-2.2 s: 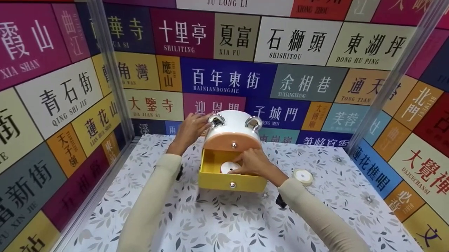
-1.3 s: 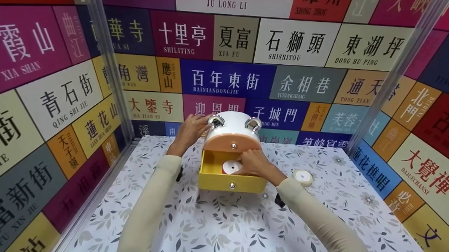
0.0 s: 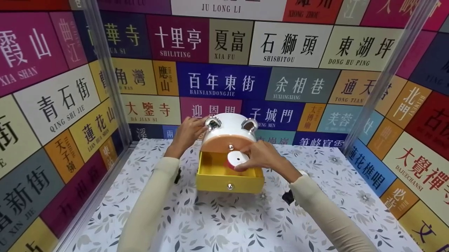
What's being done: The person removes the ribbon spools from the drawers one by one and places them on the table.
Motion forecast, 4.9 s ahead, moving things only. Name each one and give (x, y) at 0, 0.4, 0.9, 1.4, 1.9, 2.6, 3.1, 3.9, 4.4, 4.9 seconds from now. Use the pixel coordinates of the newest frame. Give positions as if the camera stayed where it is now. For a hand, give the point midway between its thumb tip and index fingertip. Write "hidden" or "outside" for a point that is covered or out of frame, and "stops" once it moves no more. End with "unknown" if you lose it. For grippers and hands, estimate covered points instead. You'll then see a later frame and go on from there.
pink ribbon spool: (237, 161) (250, 154) (274, 156) (303, 172) (313, 185) (315, 194) stops
right hand: (248, 162) (254, 152) (280, 153) (307, 167) (318, 181) (321, 190) (316, 179) (292, 152) (275, 148) (262, 151)

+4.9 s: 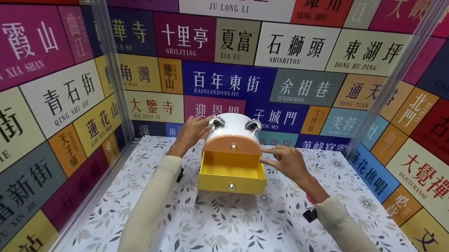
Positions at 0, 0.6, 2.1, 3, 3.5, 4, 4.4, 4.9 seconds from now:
yellow drawer: (232, 181) (232, 181) (232, 180) (231, 173) (231, 167) (231, 163) stops
right hand: (265, 152) (250, 164) (237, 184) (236, 176) (236, 168) (236, 163) stops

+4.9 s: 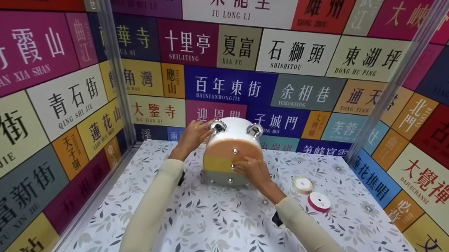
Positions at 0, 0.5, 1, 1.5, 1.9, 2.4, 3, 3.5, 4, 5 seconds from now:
grey-green drawer: (229, 179) (229, 179) (229, 179) (229, 179) (229, 179) (231, 180) (230, 179) (231, 181) (230, 183) (230, 191)
right hand: (237, 164) (238, 167) (239, 174) (238, 178) (236, 179) (235, 179) (235, 178) (234, 179) (234, 181) (236, 192)

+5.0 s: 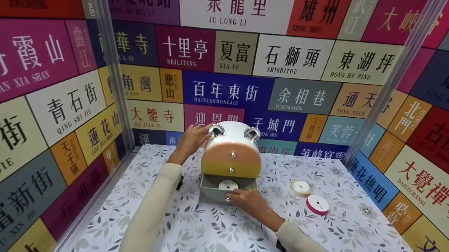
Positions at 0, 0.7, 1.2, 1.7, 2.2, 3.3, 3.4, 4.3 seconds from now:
right hand: (234, 196) (235, 201) (235, 202) (233, 195) (236, 181) (235, 187) stops

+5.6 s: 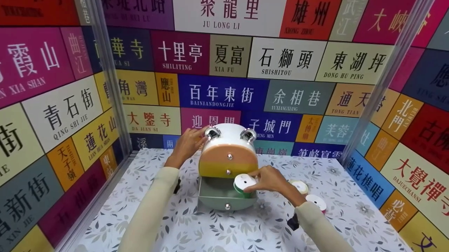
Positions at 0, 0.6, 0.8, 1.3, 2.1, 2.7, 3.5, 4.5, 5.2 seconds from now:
green ribbon spool: (245, 185) (276, 184) (285, 187) (292, 197) (293, 201) stops
right hand: (250, 182) (282, 179) (291, 182) (297, 192) (299, 197) (296, 190) (273, 180) (249, 187) (235, 199)

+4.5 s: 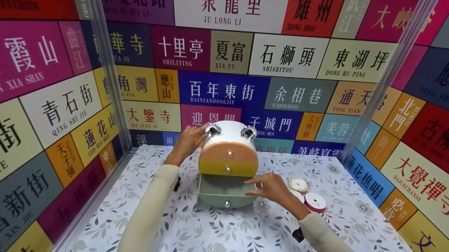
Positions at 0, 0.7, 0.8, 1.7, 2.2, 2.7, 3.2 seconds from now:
grey-green drawer: (227, 198) (227, 198) (227, 198) (226, 197) (226, 192) (226, 187) (225, 184)
right hand: (249, 185) (235, 197) (234, 199) (231, 201) (231, 193) (230, 186) (230, 183)

